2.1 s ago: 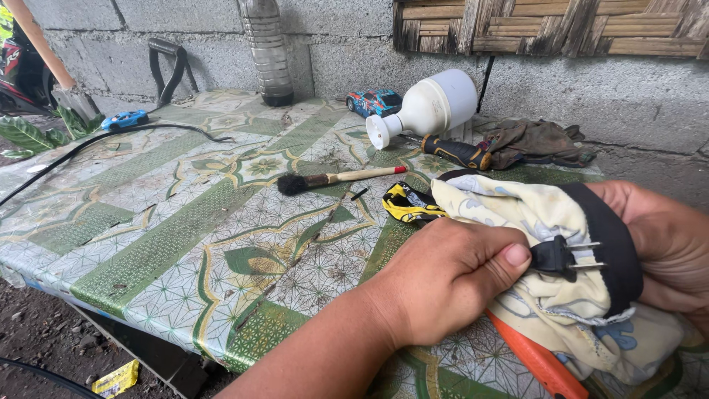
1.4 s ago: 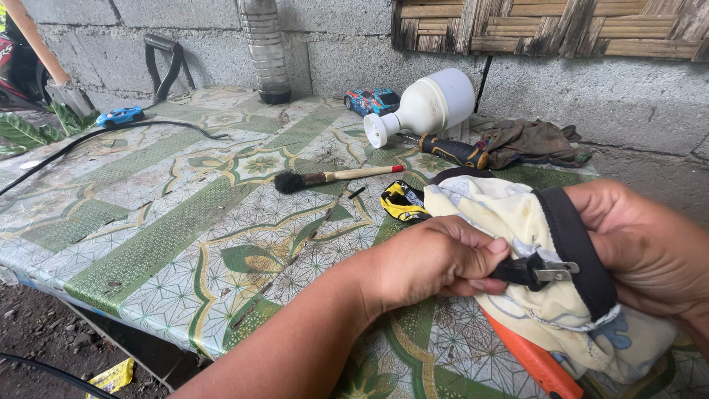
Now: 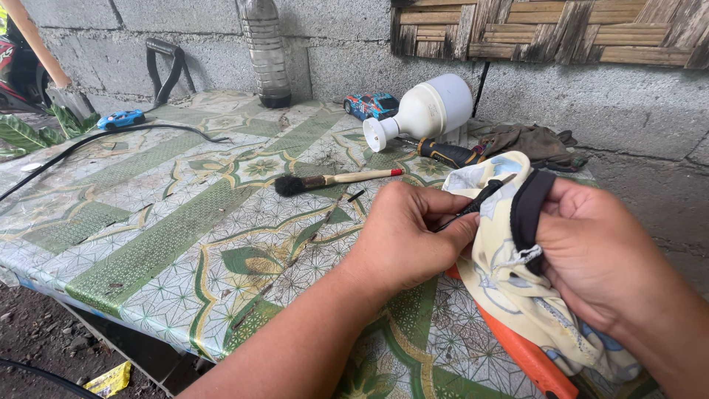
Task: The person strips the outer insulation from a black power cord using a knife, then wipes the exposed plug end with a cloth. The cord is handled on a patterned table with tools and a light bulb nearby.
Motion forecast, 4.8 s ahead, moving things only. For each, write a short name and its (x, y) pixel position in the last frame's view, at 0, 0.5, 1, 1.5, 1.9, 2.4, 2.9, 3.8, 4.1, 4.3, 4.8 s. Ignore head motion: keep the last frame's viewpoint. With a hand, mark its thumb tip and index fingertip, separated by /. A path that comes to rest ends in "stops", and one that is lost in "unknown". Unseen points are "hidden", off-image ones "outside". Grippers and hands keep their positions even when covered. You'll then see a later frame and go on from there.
black power cord with plug: (483, 195) (480, 177) (485, 173) (486, 175) (488, 172) (489, 172) (486, 173) (480, 168) stops
cream patterned cloth with black trim: (518, 272) (507, 273) (503, 272) (499, 271) (497, 272) (497, 273) (495, 271) stops
left hand: (476, 223)/(483, 216) (473, 205)/(472, 198) (469, 203)/(466, 189) (470, 206)/(467, 190) (472, 205)/(468, 191) (471, 206)/(470, 188) (473, 204)/(467, 192) (473, 200)/(472, 186) (473, 200)/(474, 186) (472, 200)/(473, 188) (474, 204)/(474, 193)
right hand: (508, 212)/(493, 193) (496, 182)/(473, 188) (498, 183)/(472, 185) (492, 185)/(470, 185) (492, 185)/(472, 184) (494, 185)/(473, 187) (493, 185)/(473, 189) (501, 178)/(478, 179) (497, 182)/(473, 182) (502, 180)/(479, 181) (501, 181)/(482, 181)

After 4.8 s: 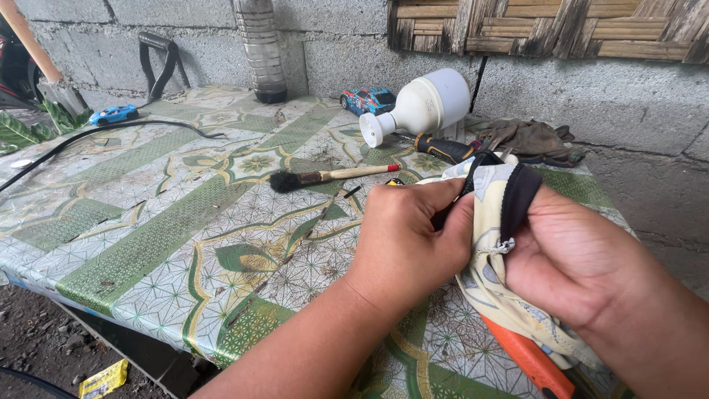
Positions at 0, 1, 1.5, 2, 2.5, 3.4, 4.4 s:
black power cord with plug: (482, 164) (481, 164) (482, 164) (482, 165) (482, 164) (465, 157) (474, 159)
left hand: (472, 201)/(472, 190) (472, 199)/(471, 194) (471, 199)/(472, 194) (475, 200)/(475, 192) (474, 201)/(475, 193) (453, 173)/(460, 208) (467, 180)/(459, 222)
right hand: (499, 178)/(480, 178) (496, 177)/(475, 180) (497, 181)/(476, 179) (504, 177)/(481, 180) (504, 178)/(484, 181) (502, 177)/(473, 180) (496, 166)/(466, 176)

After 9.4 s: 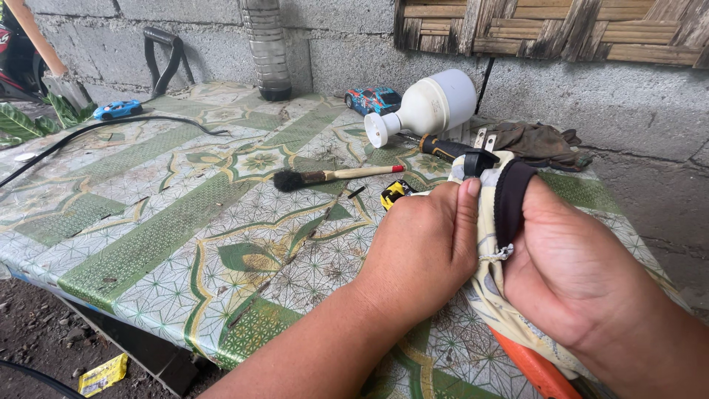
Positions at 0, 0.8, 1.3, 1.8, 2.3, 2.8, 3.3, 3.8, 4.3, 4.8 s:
right hand: (493, 165)/(465, 178) (500, 167)/(470, 178) (496, 163)/(468, 177) (503, 163)/(473, 177) (507, 162)/(480, 173) (507, 163)/(481, 176) (509, 160)/(481, 174) (505, 170)/(478, 176) (503, 160)/(469, 173) (500, 168)/(468, 178)

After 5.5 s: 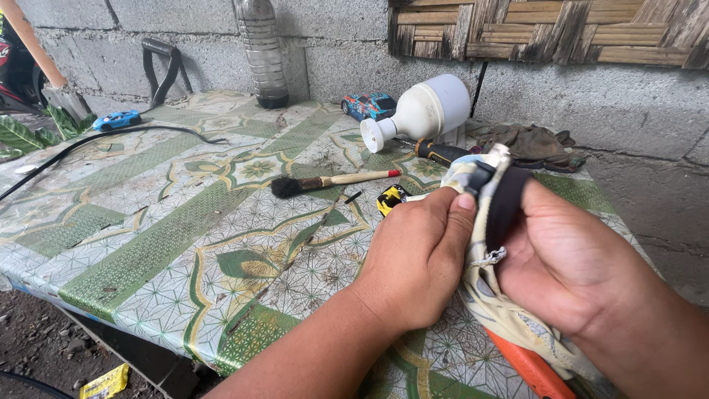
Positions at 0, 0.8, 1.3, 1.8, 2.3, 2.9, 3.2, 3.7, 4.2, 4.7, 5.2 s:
black power cord with plug: (479, 177) (447, 155) (458, 154) (464, 154) (479, 180) (480, 177) (474, 171) (477, 173) (480, 179) (490, 191) (481, 179)
cream patterned cloth with black trim: (481, 269) (500, 262) (496, 267) (505, 267) (493, 275) (488, 273) (479, 272) (489, 270) (502, 270) (511, 274) (500, 275)
left hand: (470, 198)/(461, 225) (430, 164)/(461, 201) (437, 162)/(458, 204) (454, 175)/(459, 197) (474, 212)/(464, 223) (473, 210)/(461, 223) (471, 205)/(456, 217) (475, 203)/(462, 217) (477, 212)/(468, 216) (485, 223)/(460, 222) (472, 222)/(465, 226)
right hand: (496, 173)/(467, 181) (515, 178)/(468, 184) (503, 185)/(467, 191) (511, 183)/(469, 188) (496, 187)/(461, 198) (502, 175)/(463, 189) (485, 192)/(455, 194) (504, 175)/(468, 177) (529, 173)/(496, 170) (537, 168)/(519, 167) (507, 195)/(484, 185)

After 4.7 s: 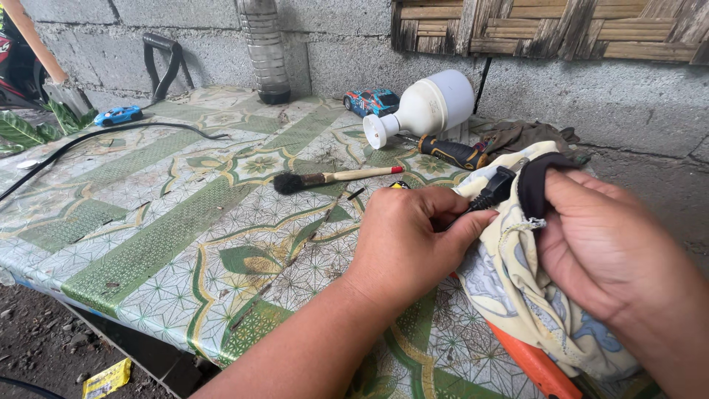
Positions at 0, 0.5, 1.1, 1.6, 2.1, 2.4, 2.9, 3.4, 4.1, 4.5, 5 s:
black power cord with plug: (496, 186) (487, 173) (522, 159) (550, 154) (564, 163) (545, 160) (542, 158) (537, 147) (524, 147) (525, 140) (524, 140)
left hand: (492, 218)/(466, 217) (478, 217)/(471, 221) (472, 227)/(454, 258) (495, 217)/(475, 253) (489, 223)/(479, 253) (493, 216)/(476, 244) (502, 201)/(495, 208) (502, 180)/(504, 213) (498, 180)/(497, 193) (497, 187)/(495, 194) (500, 186)/(496, 194)
right hand: (545, 163)/(526, 162) (514, 190)/(490, 179) (531, 177)/(512, 176) (544, 172)/(514, 173) (529, 186)/(504, 190) (539, 182)/(514, 185) (527, 190)/(511, 192) (528, 195)/(507, 181) (537, 180)/(510, 180) (529, 166)/(498, 171) (528, 162)/(507, 161)

